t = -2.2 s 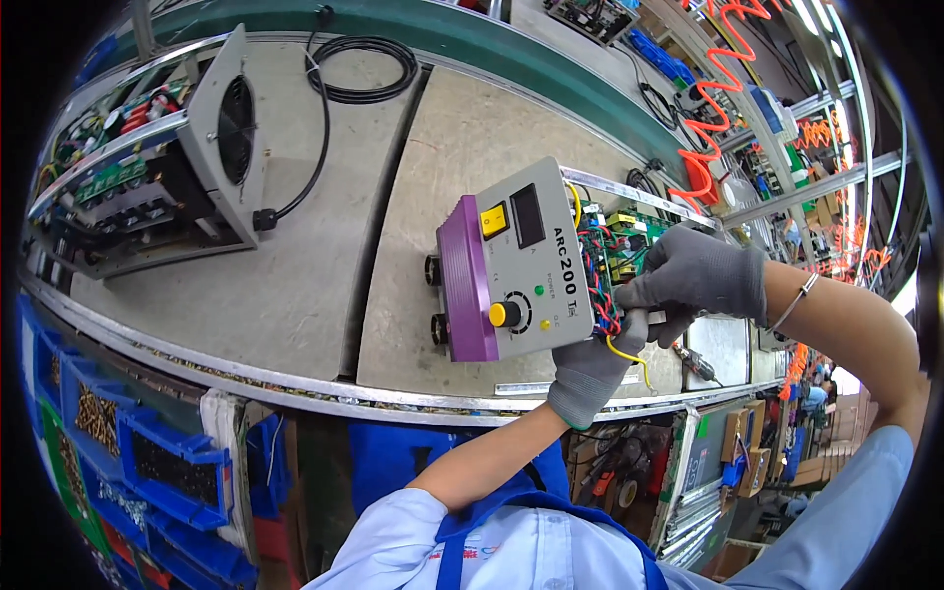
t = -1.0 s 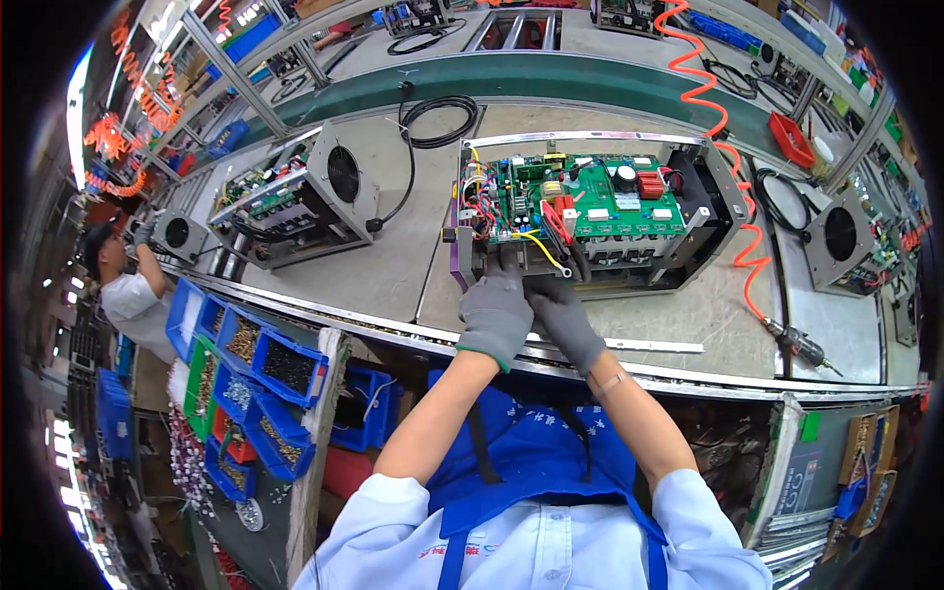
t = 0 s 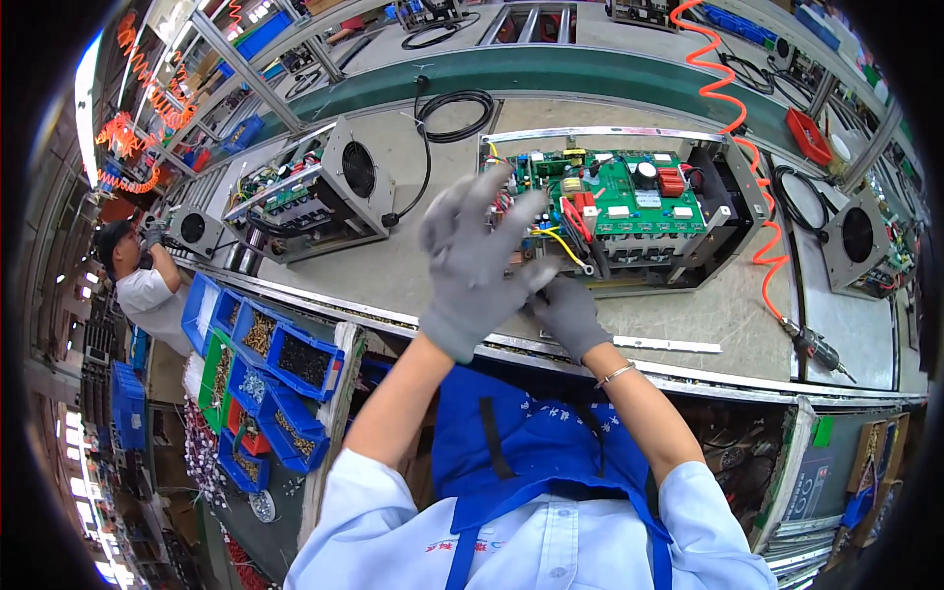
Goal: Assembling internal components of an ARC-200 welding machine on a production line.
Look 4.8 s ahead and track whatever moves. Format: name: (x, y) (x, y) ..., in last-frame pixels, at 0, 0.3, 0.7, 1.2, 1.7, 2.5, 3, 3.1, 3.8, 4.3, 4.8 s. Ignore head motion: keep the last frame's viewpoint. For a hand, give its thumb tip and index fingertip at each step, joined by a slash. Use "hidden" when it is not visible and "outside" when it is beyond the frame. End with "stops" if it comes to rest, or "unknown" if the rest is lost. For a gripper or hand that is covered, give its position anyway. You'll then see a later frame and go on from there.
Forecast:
long silver metal support bar: (634, 342) (634, 342) (627, 339) (607, 335) (622, 228) (639, 220) (606, 210) (610, 214) (721, 203) (720, 203) (663, 202)
left hand: (543, 251)/(523, 197) (529, 201)/(532, 168) (507, 232)/(505, 199) (559, 174)/(565, 150) (539, 195)/(555, 148) (545, 199)/(540, 137) (530, 200)/(526, 140) (529, 201)/(527, 139) (725, 212)/(710, 185) (716, 217)/(696, 205) (640, 176)/(638, 122)
right hand: (531, 295)/(533, 290) (578, 324)/(578, 308) (652, 351)/(652, 341) (664, 350)/(669, 332) (663, 243)/(662, 217) (642, 220)/(634, 198) (600, 201)/(589, 229) (598, 204)/(589, 229) (584, 207)/(580, 228) (563, 231)/(576, 206) (621, 253)/(603, 242)

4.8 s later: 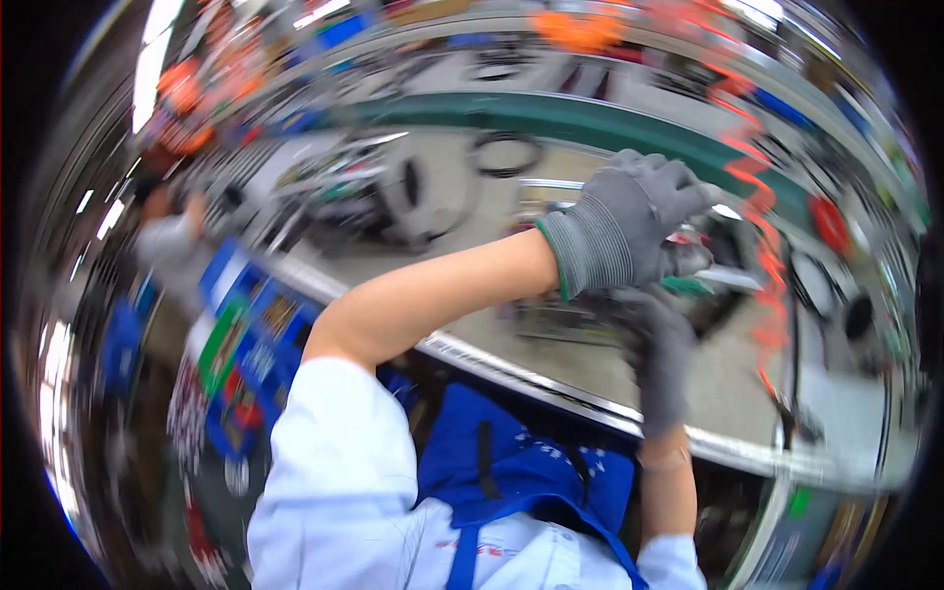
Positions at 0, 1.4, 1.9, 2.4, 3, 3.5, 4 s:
long silver metal support bar: (693, 268) (646, 264) stops
left hand: (680, 240)/(688, 193) (262, 300)/(263, 300) (471, 376)/(479, 378) (625, 399)/(630, 415) (627, 409)/(629, 412) (622, 351)/(619, 379) (592, 255)/(606, 303)
right hand: (648, 307)/(633, 295) (634, 385)/(632, 370) (535, 384)/(533, 356) (710, 351)/(710, 339) (723, 296)/(743, 285) (645, 372)/(650, 347) (626, 309)/(634, 294)

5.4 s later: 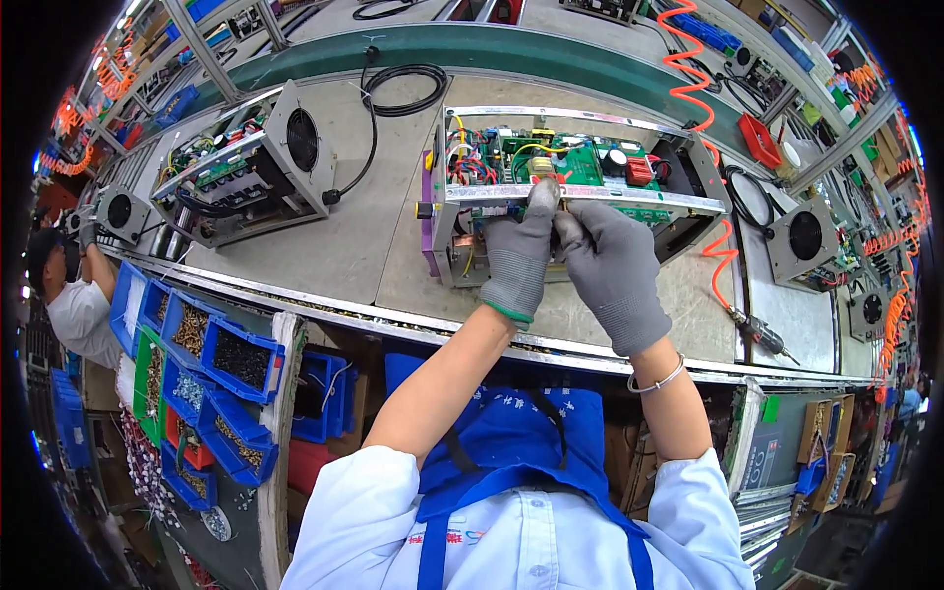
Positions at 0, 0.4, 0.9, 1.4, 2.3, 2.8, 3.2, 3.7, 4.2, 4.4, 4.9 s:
pneumatic screwdriver with orange coiled hose: (763, 335) (763, 335) (768, 338) (753, 342) (643, 425) (651, 425) (637, 412) (641, 432) (632, 437) (610, 431) (600, 415)
left hand: (549, 184)/(546, 185) (535, 229)/(546, 262) (567, 329)/(570, 337) (545, 356)/(547, 358) (526, 269)/(539, 287) (541, 262)/(551, 285) (529, 179)/(540, 223) (542, 179)/(544, 214) (545, 169)/(553, 209) (548, 169)/(552, 205) (542, 169)/(541, 196)
right hand: (560, 219)/(568, 218) (574, 285)/(581, 277) (743, 325)/(747, 322) (765, 325)/(761, 332) (666, 466)/(612, 382) (695, 457)/(617, 386) (645, 452)/(622, 347) (674, 410)/(616, 367) (671, 352)/(599, 377) (636, 373)/(584, 380) (626, 367)/(576, 369)

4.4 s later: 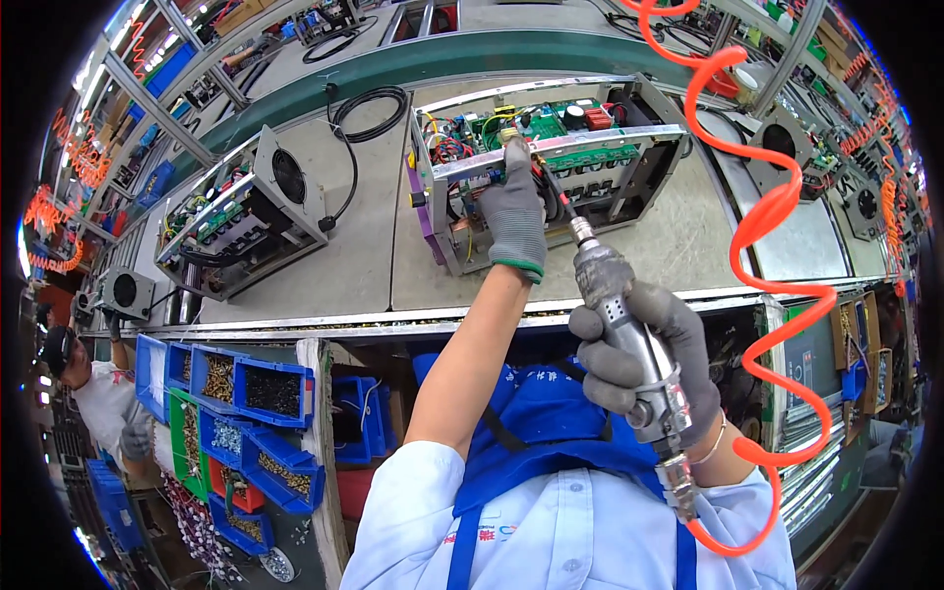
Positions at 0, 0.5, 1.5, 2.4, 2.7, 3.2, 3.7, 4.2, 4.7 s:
pneumatic screwdriver with orange coiled hose: (631, 339) (617, 335) (628, 330) (601, 410) (614, 389) (621, 371) (605, 353) (596, 339) (566, 335)
left hand: (514, 139)/(528, 173) (509, 141)/(516, 168) (285, 464)/(274, 456) (461, 320)/(474, 330) (500, 294)/(510, 309) (510, 292)/(514, 304) (477, 252)/(462, 243) (482, 248)/(481, 253) (472, 253)/(474, 257)
right hand: (638, 281)/(592, 298) (629, 283)/(585, 299) (673, 332)/(597, 342) (622, 444)/(563, 382) (635, 421)/(579, 367) (646, 398)/(585, 359) (620, 382)/(573, 335) (601, 369)/(557, 328) (541, 374)/(525, 341)

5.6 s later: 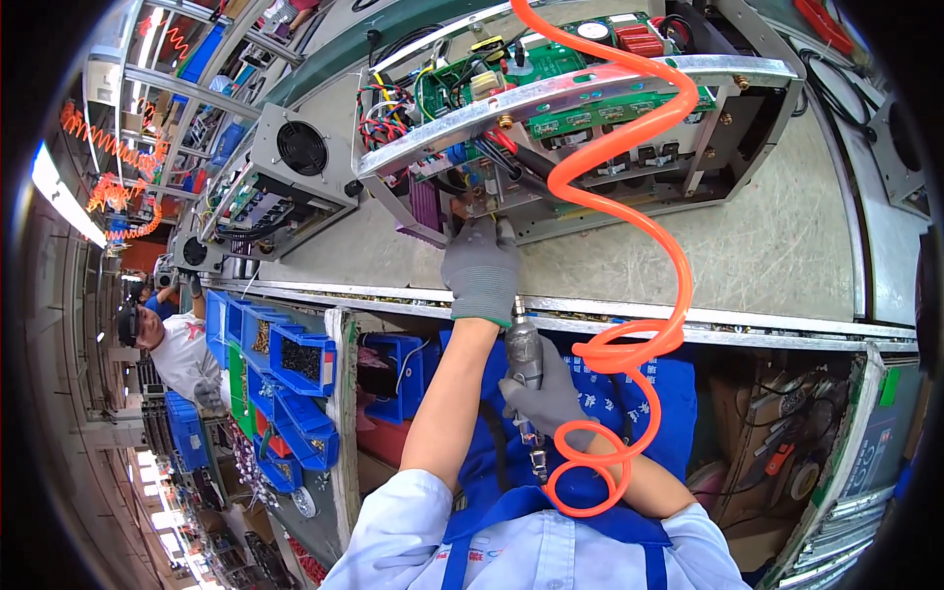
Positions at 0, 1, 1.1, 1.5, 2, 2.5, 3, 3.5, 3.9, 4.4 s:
pneumatic screwdriver with orange coiled hose: (527, 369) (542, 390) (562, 409) (701, 404) (814, 332) (779, 292) (855, 380) hidden hidden hidden
left hand: (502, 223)/(489, 224) (513, 312)/(511, 266) (525, 360)/(544, 315) (651, 395)/(657, 361) (321, 348)/(313, 337) (313, 353)/(309, 347) (310, 320)/(331, 300) (504, 230)/(538, 246) (521, 205)/(565, 234) (479, 95)/(466, 93)
right hand: (503, 385)/(520, 341) (522, 411)/(528, 362) (544, 424)/(536, 386) (685, 438)/(729, 367) (748, 302)/(747, 260) (708, 274)/(716, 238) (796, 360)/(806, 243) unknown

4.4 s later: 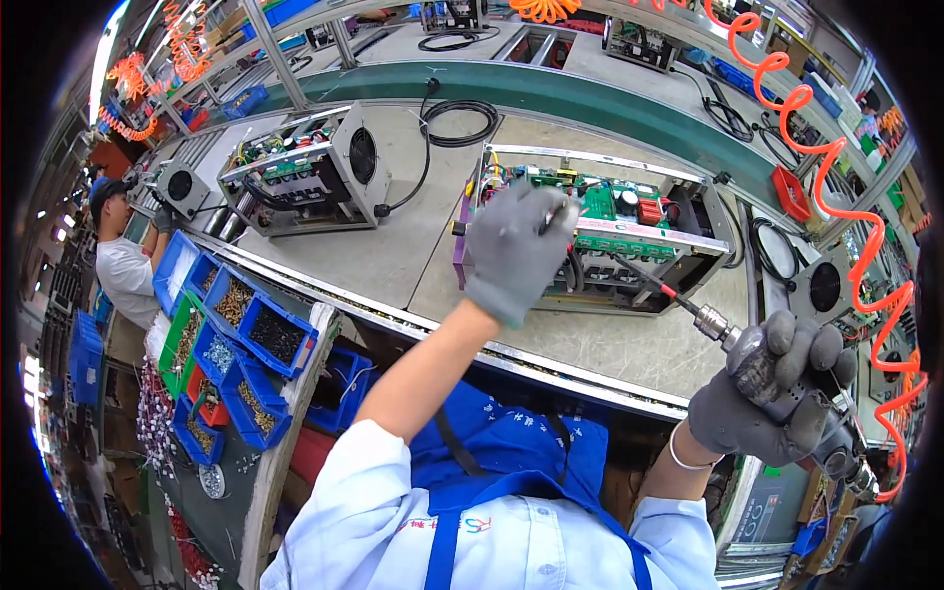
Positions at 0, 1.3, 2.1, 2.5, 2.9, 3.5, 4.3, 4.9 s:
long silver metal support bar: (605, 227) (571, 223) (603, 225) (603, 228) (605, 228) (614, 230) stops
pneumatic screwdriver with orange coiled hose: (797, 401) (666, 221) (576, 65) (488, 82) (488, 86) (502, 73) (762, 428) (844, 428)
left hand: (566, 209)/(560, 204) (520, 222)/(519, 234) (516, 231)/(499, 212) (513, 214)/(500, 212) (511, 210)/(500, 212) (409, 280)/(417, 267) (560, 279)/(574, 310) (724, 268)/(704, 298)
right hand: (810, 412)/(849, 347) (618, 179)/(619, 110) (507, 63)/(503, 53) (447, 28)/(451, 42) (455, 29)/(454, 41) (456, 27)/(453, 27) (751, 442)/(810, 374) (852, 442)/(883, 388)

